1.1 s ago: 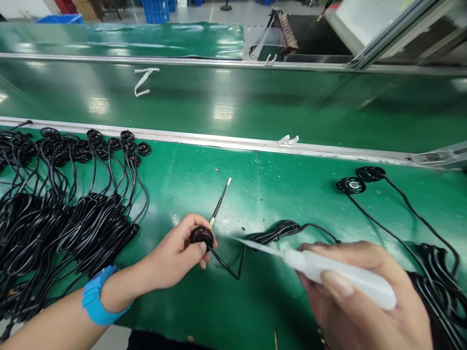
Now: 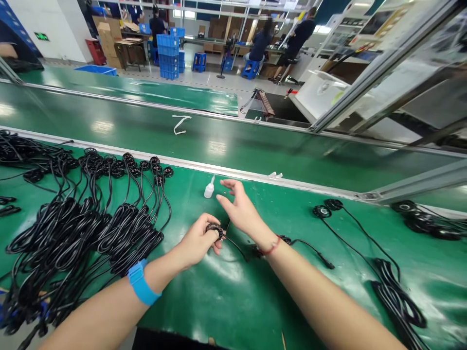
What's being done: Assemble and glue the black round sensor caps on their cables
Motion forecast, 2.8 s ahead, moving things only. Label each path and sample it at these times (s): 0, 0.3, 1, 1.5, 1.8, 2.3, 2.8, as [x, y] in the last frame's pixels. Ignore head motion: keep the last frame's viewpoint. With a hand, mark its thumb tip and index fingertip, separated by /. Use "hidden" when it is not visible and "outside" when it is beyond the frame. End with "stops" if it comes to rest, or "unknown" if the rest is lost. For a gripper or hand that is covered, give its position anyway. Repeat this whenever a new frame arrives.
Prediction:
black round sensor cap with cable: [214, 231] [219, 236] [221, 247] stops
left hand: [220, 232]/[219, 226] [222, 241]/[223, 233] [227, 255]/[230, 252] [234, 254]/[228, 250] [234, 257]/[230, 252] [226, 262]/[229, 251] [229, 259]/[228, 251]
right hand: [218, 198]/[222, 188] [232, 246]/[234, 251] [235, 256]/[235, 261] [236, 260]/[238, 262] [236, 262]/[239, 259] [232, 261]/[236, 259] [230, 261]/[239, 266]

